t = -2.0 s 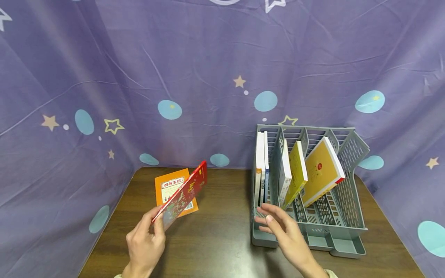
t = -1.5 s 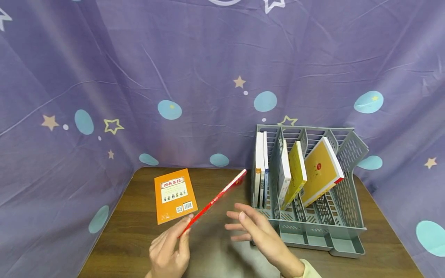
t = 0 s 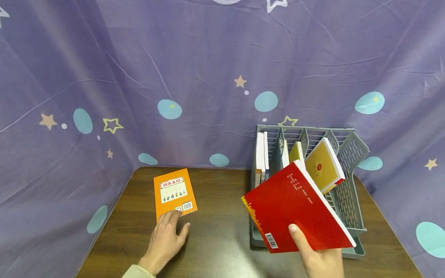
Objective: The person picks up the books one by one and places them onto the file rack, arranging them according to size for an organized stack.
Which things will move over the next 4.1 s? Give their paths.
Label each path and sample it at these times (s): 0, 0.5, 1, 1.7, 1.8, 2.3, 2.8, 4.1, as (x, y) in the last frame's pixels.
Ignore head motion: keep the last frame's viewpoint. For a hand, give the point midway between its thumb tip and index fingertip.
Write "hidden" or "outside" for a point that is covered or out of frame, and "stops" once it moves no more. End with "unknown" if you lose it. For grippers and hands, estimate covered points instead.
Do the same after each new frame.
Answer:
red book: (296, 212) (368, 215) (401, 207) (354, 174) (351, 172) (341, 169) (342, 167) (350, 172)
left hand: (181, 219) (166, 213) (162, 209) (163, 209) (162, 210) (160, 210) (160, 210) (156, 210)
right hand: (294, 216) (375, 218) (420, 212) (350, 183) (344, 181) (330, 180) (332, 180) (327, 211)

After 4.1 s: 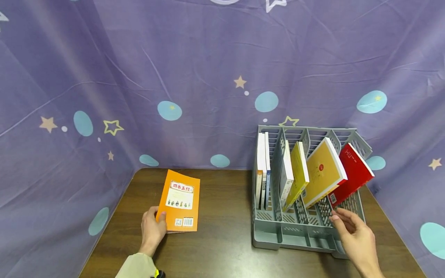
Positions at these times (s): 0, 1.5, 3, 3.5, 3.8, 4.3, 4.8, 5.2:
orange book: (179, 202) (222, 211) (249, 221) (289, 212) (332, 199) (368, 190) (405, 180) (362, 169)
left hand: (157, 211) (190, 217) (215, 230) (217, 228) (230, 221) (251, 218) stops
right hand: (329, 212) (251, 207) (251, 220) (292, 213) (336, 204) unknown

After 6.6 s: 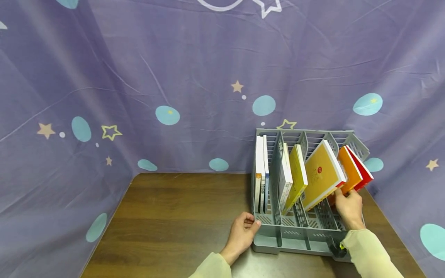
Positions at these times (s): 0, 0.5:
right hand: (334, 190) (346, 198)

